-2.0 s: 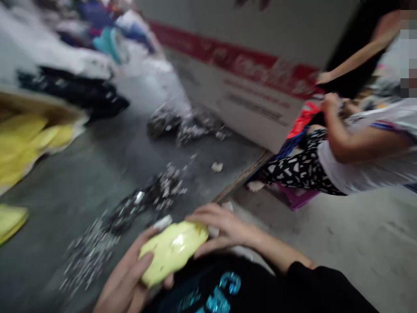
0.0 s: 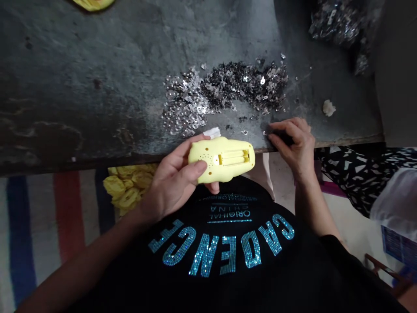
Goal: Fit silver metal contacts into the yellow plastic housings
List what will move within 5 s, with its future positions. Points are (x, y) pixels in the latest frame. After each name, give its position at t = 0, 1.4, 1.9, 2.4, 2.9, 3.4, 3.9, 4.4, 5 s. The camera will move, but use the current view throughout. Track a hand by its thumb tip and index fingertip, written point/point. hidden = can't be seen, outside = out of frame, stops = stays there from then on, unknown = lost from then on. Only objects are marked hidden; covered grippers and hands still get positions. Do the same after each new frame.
yellow plastic housing: (222, 160) (222, 171) (220, 169) (237, 174) (262, 228) (262, 230) (224, 163) (216, 184) (202, 173)
silver metal contact: (267, 133) (254, 156) (243, 158) hidden hidden hidden hidden hidden hidden
left hand: (210, 163)/(212, 141) (221, 193)/(214, 147) (216, 191)/(212, 143) (227, 213)/(230, 163) (244, 282)/(269, 215) (236, 281)/(285, 201) unknown
right hand: (270, 133)/(267, 130) (257, 163)/(248, 163) (259, 164)/(249, 162) (250, 167)/(253, 148) (271, 195)/(278, 169) (273, 203)/(281, 176) (242, 187)/(246, 165) (233, 183)/(238, 161) (242, 143)/(242, 144)

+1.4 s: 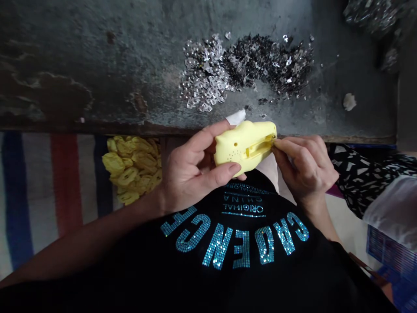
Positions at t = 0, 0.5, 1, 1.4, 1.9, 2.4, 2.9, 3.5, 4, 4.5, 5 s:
yellow plastic housing: (245, 147) (242, 145) (255, 154) (281, 208) (280, 211) (240, 144) (231, 164) (217, 151) (233, 164) (239, 168) (238, 165)
silver metal contact: hidden hidden hidden hidden hidden hidden hidden (261, 122) (252, 161) (254, 165) (251, 161)
left hand: (240, 171)/(240, 119) (235, 168)/(236, 117) (242, 192)/(254, 139) (260, 258)/(296, 193) (246, 258)/(316, 180) unknown
right hand: (274, 148)/(269, 144) (276, 149)/(269, 143) (269, 150)/(272, 132) (290, 178)/(301, 152) (290, 187)/(304, 159) (257, 170)/(262, 149) (251, 163)/(255, 143) (259, 126)/(259, 127) (255, 165)/(247, 166) (258, 172)/(250, 172) (258, 167)/(250, 171)

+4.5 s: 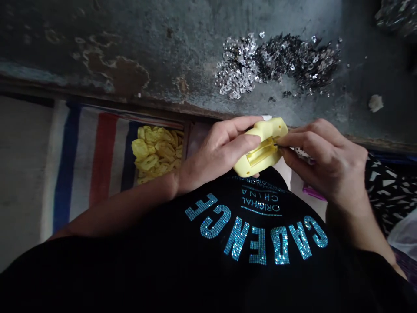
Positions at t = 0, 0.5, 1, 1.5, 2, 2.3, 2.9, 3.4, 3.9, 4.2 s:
yellow plastic housing: (261, 147) (260, 144) (261, 142) (275, 137) (286, 148) (296, 158) (287, 144) (203, 117) (207, 112) (205, 111)
left hand: (269, 135)/(273, 122) (270, 132)/(277, 122) (266, 132)/(275, 118) (281, 151)/(285, 116) (286, 189)/(298, 125) (287, 202)/(305, 147) (272, 194)/(283, 152) (194, 156)/(188, 94) (200, 140)/(194, 89) (198, 140)/(191, 88)
right hand: (279, 152)/(272, 150) (279, 147)/(271, 150) (286, 143)/(282, 138) (275, 151)/(282, 112) (281, 150)/(289, 115) (290, 161)/(315, 120) (281, 150)/(305, 104) (262, 97)/(255, 91) (273, 106)/(271, 106) (250, 99)/(255, 103)

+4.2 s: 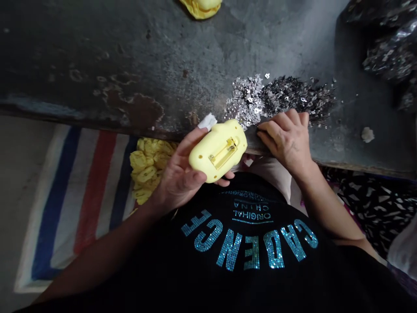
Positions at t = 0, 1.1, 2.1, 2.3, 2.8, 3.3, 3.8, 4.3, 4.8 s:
yellow plastic housing: (218, 150) (251, 175) (249, 171) (249, 171) (252, 173) (261, 176) (292, 194) (253, 175) hidden
yellow plastic housing: (203, 6) (203, 6) (203, 6) (203, 6) (203, 6) (203, 6) (203, 6) (203, 6) outside
left hand: (211, 178)/(207, 131) (250, 207)/(248, 148) (247, 194)/(245, 146) (247, 195)/(247, 144) (250, 205)/(247, 147) (262, 218)/(259, 151) (290, 248)/(297, 178) (242, 226)/(247, 173) (131, 178)/(119, 165)
right hand: (256, 130)/(259, 132) (264, 160)/(272, 169) (269, 164)/(264, 163) (271, 167)/(266, 165) (271, 172)/(261, 166) (271, 171)/(272, 143) (291, 184)/(309, 157) (262, 166)/(269, 134) outside

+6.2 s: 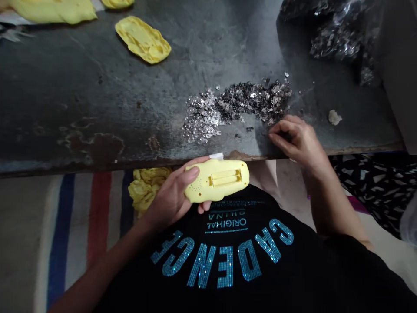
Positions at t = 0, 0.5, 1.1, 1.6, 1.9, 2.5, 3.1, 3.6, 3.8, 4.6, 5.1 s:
yellow plastic housing: (217, 179) (223, 177) (220, 178) (220, 178) (223, 177) (225, 173) (226, 177) (227, 174) (228, 174) (260, 204) (265, 212)
silver metal contact: hidden hidden hidden hidden (256, 143) (248, 158) (245, 161) (242, 159) (242, 159) hidden hidden
left hand: (205, 167)/(210, 162) (209, 163)/(218, 160) (206, 165)/(215, 160) (206, 164)/(216, 161) (207, 164)/(219, 157) (210, 168)/(220, 153) (214, 175)/(222, 156) (213, 171)/(223, 156) (213, 171)/(224, 157) (246, 260)/(262, 172) (246, 262)/(270, 182)
right hand: (269, 134)/(269, 137) (270, 139)/(268, 140) (249, 133)/(254, 135) (248, 135)/(248, 137) (260, 146)/(254, 140) (253, 164)/(250, 164) (252, 168)/(241, 168) (257, 166)/(246, 165) (258, 166)/(245, 164) (267, 181)/(269, 165) (274, 189)/(276, 170)

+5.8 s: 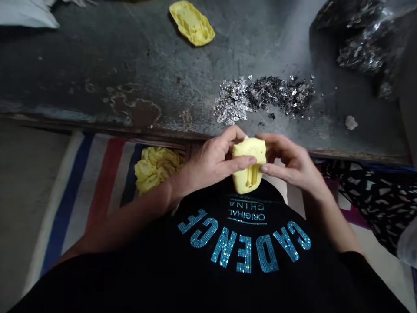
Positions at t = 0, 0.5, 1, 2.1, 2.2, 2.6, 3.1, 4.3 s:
yellow plastic housing: (248, 164) (227, 151) (219, 151) (234, 156) (236, 158) (239, 163) (240, 159) (268, 158)
left hand: (252, 161)/(244, 147) (222, 163)/(222, 132) (213, 151)/(214, 131) (224, 142)/(234, 138) (228, 145)/(237, 139) (237, 149)/(243, 143) (239, 151)/(242, 138) (271, 191)/(273, 142)
right hand: (261, 172)/(260, 142) (265, 141)/(265, 131) (264, 114)/(263, 118) (256, 158)/(253, 158) (257, 162)/(253, 163) (262, 165)/(255, 166) (260, 163)/(254, 165) (266, 159)/(271, 131)

